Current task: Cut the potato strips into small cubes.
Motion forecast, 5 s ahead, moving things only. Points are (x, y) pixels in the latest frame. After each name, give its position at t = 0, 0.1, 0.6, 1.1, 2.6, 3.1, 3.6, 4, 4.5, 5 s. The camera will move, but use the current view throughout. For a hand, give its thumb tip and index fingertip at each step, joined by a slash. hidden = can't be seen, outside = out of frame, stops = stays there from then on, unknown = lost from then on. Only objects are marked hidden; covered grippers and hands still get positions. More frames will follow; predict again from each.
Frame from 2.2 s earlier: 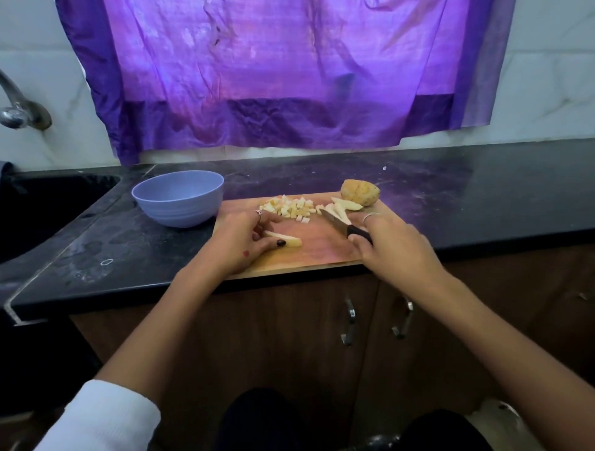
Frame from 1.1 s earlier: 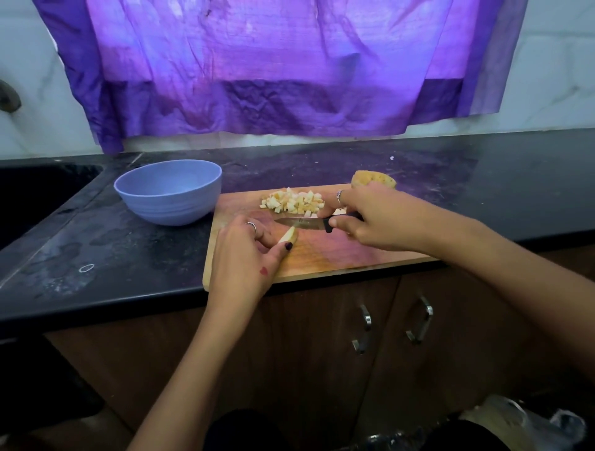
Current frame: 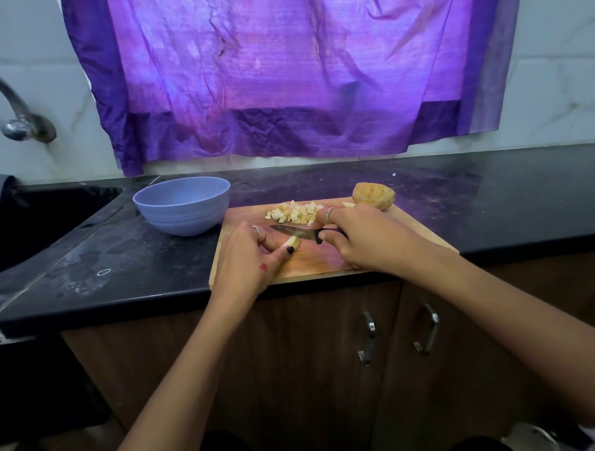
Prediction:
black-handled paring knife: (311, 234) (309, 235) (333, 245) (315, 237) (326, 247) (309, 244) (322, 250) (307, 246) (317, 248) (298, 250)
left hand: (294, 242)/(284, 254) (293, 243)/(284, 254) (293, 241)/(276, 254) (290, 242)/(281, 252) (290, 240)/(277, 253) (284, 247)/(283, 253) (285, 245)/(281, 249) (286, 245)/(285, 247) (288, 243)/(275, 249) (280, 244)/(277, 249)
right hand: (318, 226)/(309, 226) (312, 230)/(306, 231) (339, 238)/(332, 233) (321, 231)/(311, 228) (330, 240)/(318, 230) (314, 237)/(291, 222) (327, 241)/(306, 230) (312, 238)/(291, 229) (320, 241)/(303, 227) (303, 242)/(285, 235)

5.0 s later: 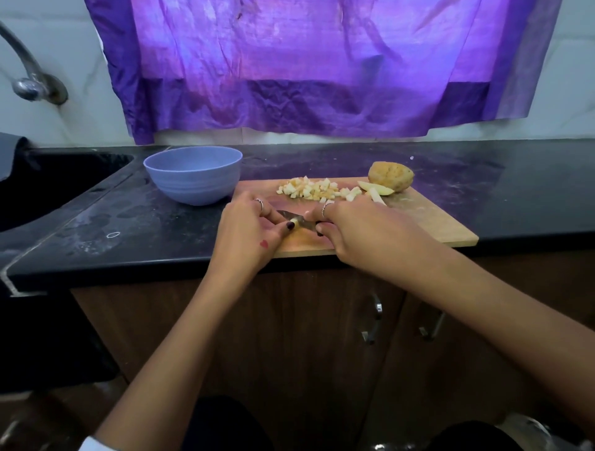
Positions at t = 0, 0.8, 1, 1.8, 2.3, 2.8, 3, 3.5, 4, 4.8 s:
black-handled paring knife: (311, 225) (311, 227) (315, 228) (311, 225) (314, 227) (313, 227) (308, 229) (300, 225) (344, 219) (390, 216)
left hand: (292, 219)/(289, 223) (287, 216)/(283, 215) (289, 217)/(284, 218) (283, 218)/(284, 219) (286, 220)/(287, 219) (285, 216)/(283, 217) (281, 214)/(283, 218) (280, 217)/(282, 219) (291, 217)/(281, 222) (318, 161)/(311, 151)
right hand: (316, 216)/(297, 209) (317, 222)/(303, 221) (321, 219)/(308, 211) (315, 230)/(295, 211) (315, 231)/(301, 207) (317, 234)/(306, 209) (313, 235)/(304, 215) (309, 238)/(294, 214) (350, 223)/(339, 189) (389, 218)/(394, 225)

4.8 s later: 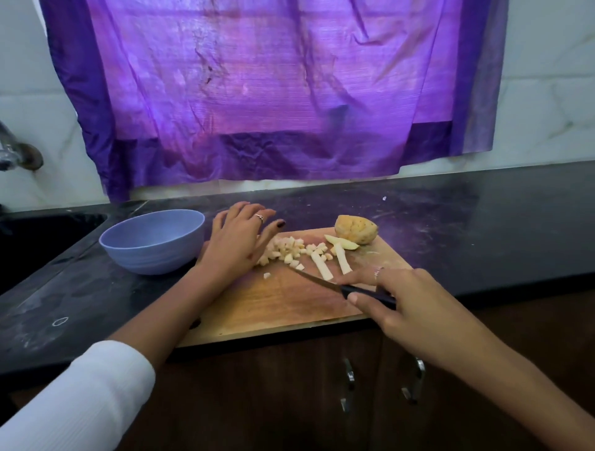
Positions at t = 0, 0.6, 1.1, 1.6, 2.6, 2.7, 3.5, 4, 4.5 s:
black-handled paring knife: (341, 289) (361, 231) (362, 238) (313, 298) (307, 290) (307, 287) (294, 301) (299, 299) (290, 305)
long pale potato strip: (322, 266) (318, 261) (302, 275) (262, 299) (260, 301) (260, 301) (257, 303) stops
left hand: (279, 222)/(274, 209) (332, 266)/(307, 265) (299, 279)/(280, 288) (249, 304)/(240, 310) (240, 312)/(238, 311) stops
right hand: (342, 290)/(344, 302) (376, 237)/(364, 223) (376, 246)/(366, 226) (326, 298)/(334, 310) (315, 289)/(296, 271) (311, 286)/(295, 265) (301, 295)/(293, 300) (304, 297)/(290, 291) (298, 300)/(293, 306)

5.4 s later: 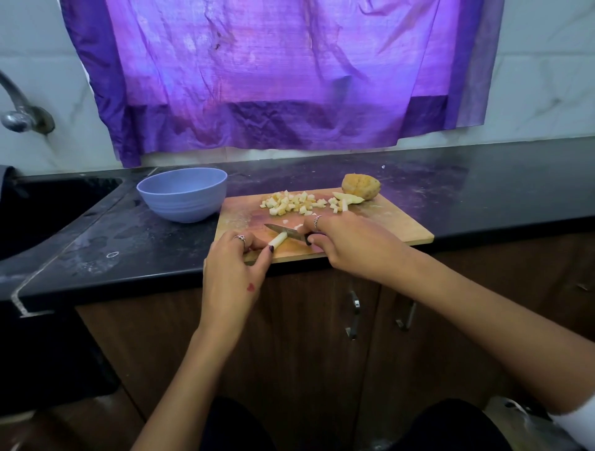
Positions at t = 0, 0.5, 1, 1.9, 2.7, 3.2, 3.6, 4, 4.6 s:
right hand: (310, 235)/(302, 234) (308, 228)/(298, 230) (297, 238)/(288, 240) (309, 227)/(297, 215) (308, 239)/(288, 225) (300, 236)/(285, 225) (302, 237)/(284, 219) (302, 241)/(285, 224) (302, 235)/(286, 226)

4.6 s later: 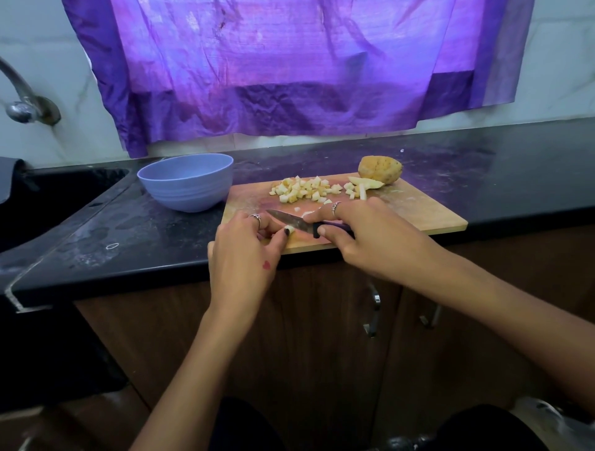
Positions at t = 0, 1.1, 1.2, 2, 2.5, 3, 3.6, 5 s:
black-handled paring knife: (311, 228) (303, 228) (310, 211) (325, 185) (383, 146) (391, 154) (366, 200) (351, 210)
thick potato strip: (363, 192) (363, 192) (363, 192) (363, 192) (363, 192) (366, 190) (317, 210) (301, 221)
left hand: (287, 224)/(284, 232) (287, 226)/(286, 235) (288, 225)/(285, 233) (260, 180)/(265, 175) (299, 180)/(303, 171) (364, 193)/(356, 204) (302, 210)/(295, 220) (290, 220)/(280, 231)
right hand: (316, 223)/(298, 212) (307, 226)/(290, 213) (315, 211)/(300, 194) (336, 171)/(335, 170) (394, 153)/(393, 158) (401, 159)/(399, 171) (380, 202)/(378, 195) (361, 200)/(361, 202)

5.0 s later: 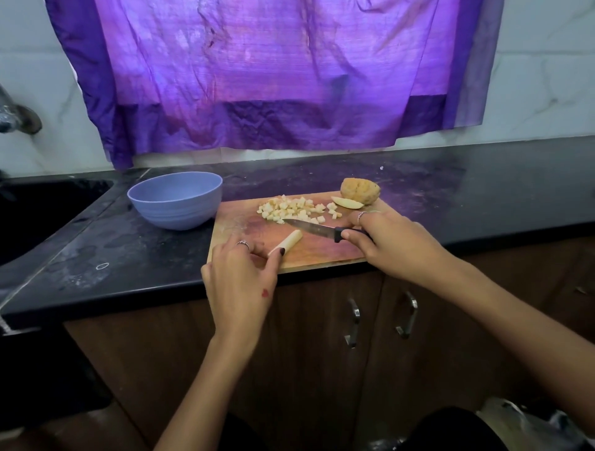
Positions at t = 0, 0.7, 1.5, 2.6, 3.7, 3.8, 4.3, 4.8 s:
black-handled paring knife: (333, 233) (327, 242) (318, 235) (300, 235) (305, 239) (310, 245) (306, 240) (307, 246)
right hand: (342, 225)/(342, 225) (334, 237)/(337, 239) (322, 226)/(325, 228) (303, 232)/(305, 226) (305, 233)/(310, 234) (311, 238)/(315, 238) (307, 233)/(312, 230) (308, 243)/(310, 239)

